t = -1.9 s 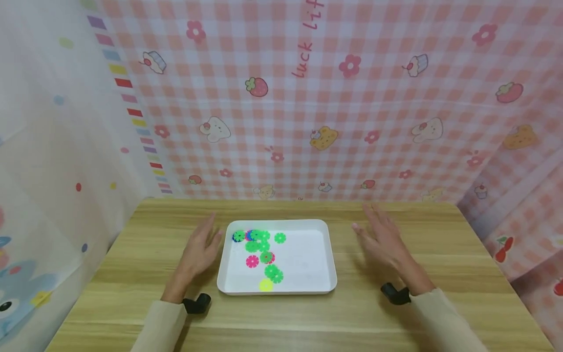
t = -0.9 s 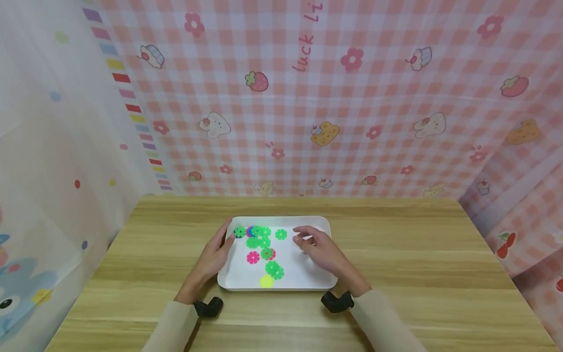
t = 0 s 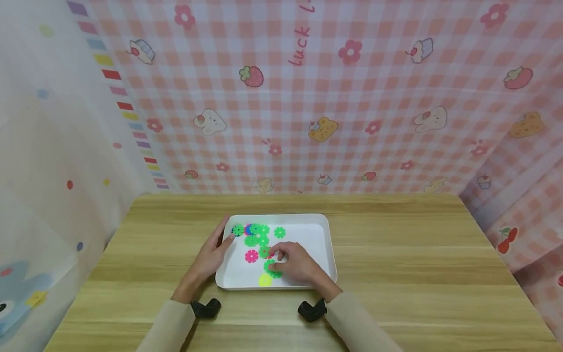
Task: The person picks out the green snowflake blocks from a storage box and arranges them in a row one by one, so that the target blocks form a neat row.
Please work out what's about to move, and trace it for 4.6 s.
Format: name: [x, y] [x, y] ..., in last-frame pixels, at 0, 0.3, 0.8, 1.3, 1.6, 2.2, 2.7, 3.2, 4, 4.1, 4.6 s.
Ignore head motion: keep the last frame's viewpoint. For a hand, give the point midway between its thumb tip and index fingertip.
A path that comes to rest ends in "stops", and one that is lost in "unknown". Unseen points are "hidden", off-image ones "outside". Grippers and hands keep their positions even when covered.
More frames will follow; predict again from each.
green snowflake block: [269, 266] [270, 266] [273, 264] [275, 256] [290, 247] [343, 231] [344, 234] stops
right hand: [268, 258] [267, 260] [270, 260] [272, 254] [287, 244] [337, 227] [338, 230] [338, 232] [338, 223] [333, 221] [294, 234]

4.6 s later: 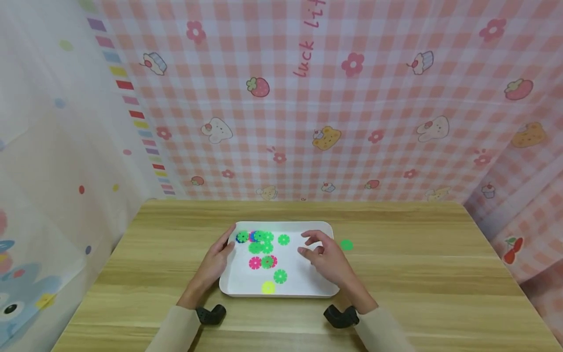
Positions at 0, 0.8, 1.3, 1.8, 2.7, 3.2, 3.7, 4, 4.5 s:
green snowflake block: [281, 277] [281, 277] [281, 276] [281, 276] [305, 253] [349, 237] [359, 236] [361, 242] [360, 242]
right hand: [298, 241] [276, 267] [277, 272] [279, 274] [301, 250] [345, 231] [353, 231] [355, 236] [354, 238]

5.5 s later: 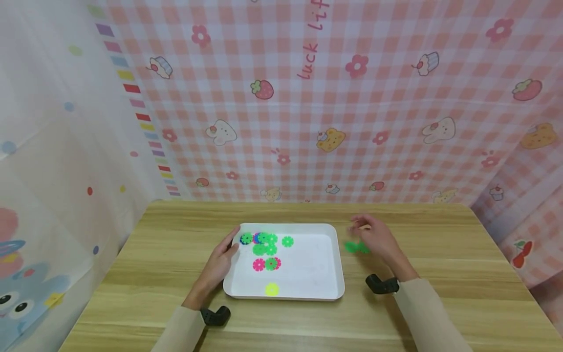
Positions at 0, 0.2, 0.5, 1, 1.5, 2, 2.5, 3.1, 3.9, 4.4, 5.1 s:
green snowflake block: [288, 242] [288, 242] [288, 242] [288, 242] [288, 242] [288, 244] [287, 249] [288, 248] [304, 233] [334, 228] [375, 241]
right hand: [345, 222] [331, 219] [307, 224] [289, 237] [285, 239] [286, 241] [286, 247] [286, 245] [301, 229] [330, 224] [370, 234]

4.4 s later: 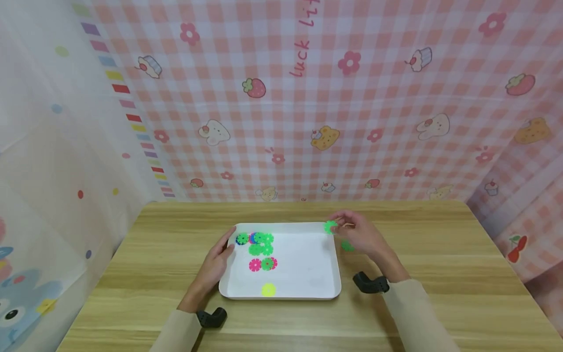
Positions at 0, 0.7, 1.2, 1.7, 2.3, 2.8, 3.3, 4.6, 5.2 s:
green snowflake block: [330, 227] [371, 239] [372, 243] stops
right hand: [326, 223] [366, 232] [369, 236] [369, 238] [369, 237] [363, 228] [330, 221] [267, 259] [266, 259]

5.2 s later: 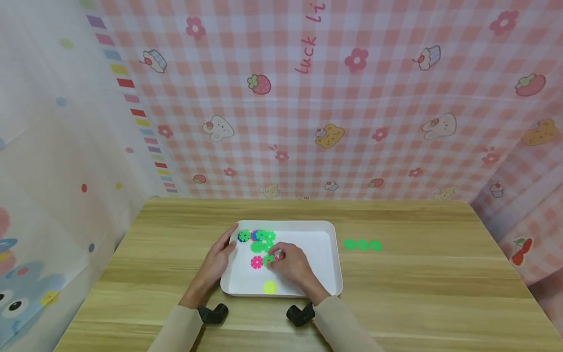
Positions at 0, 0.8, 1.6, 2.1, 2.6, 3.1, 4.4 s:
green snowflake block: [269, 260] [273, 256] [291, 249] [336, 234] [379, 233] [391, 241] [389, 244]
right hand: [268, 256] [271, 254] [287, 245] [331, 230] [372, 228] [382, 234] [383, 238]

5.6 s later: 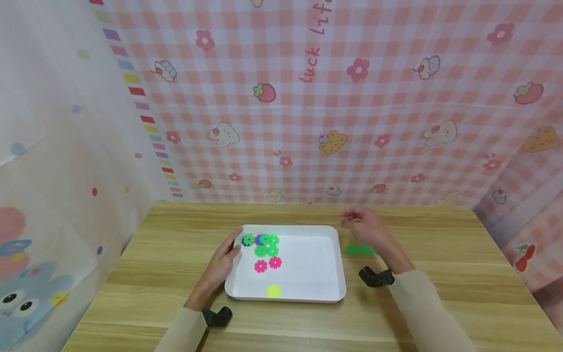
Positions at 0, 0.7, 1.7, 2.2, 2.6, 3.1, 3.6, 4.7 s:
green snowflake block: [273, 251] [273, 251] [273, 253] [275, 254] [277, 253] [287, 248] [308, 239] [402, 243]
right hand: [334, 218] [280, 241] [272, 251] [274, 251] [276, 248] [285, 242] [307, 233] [396, 236]

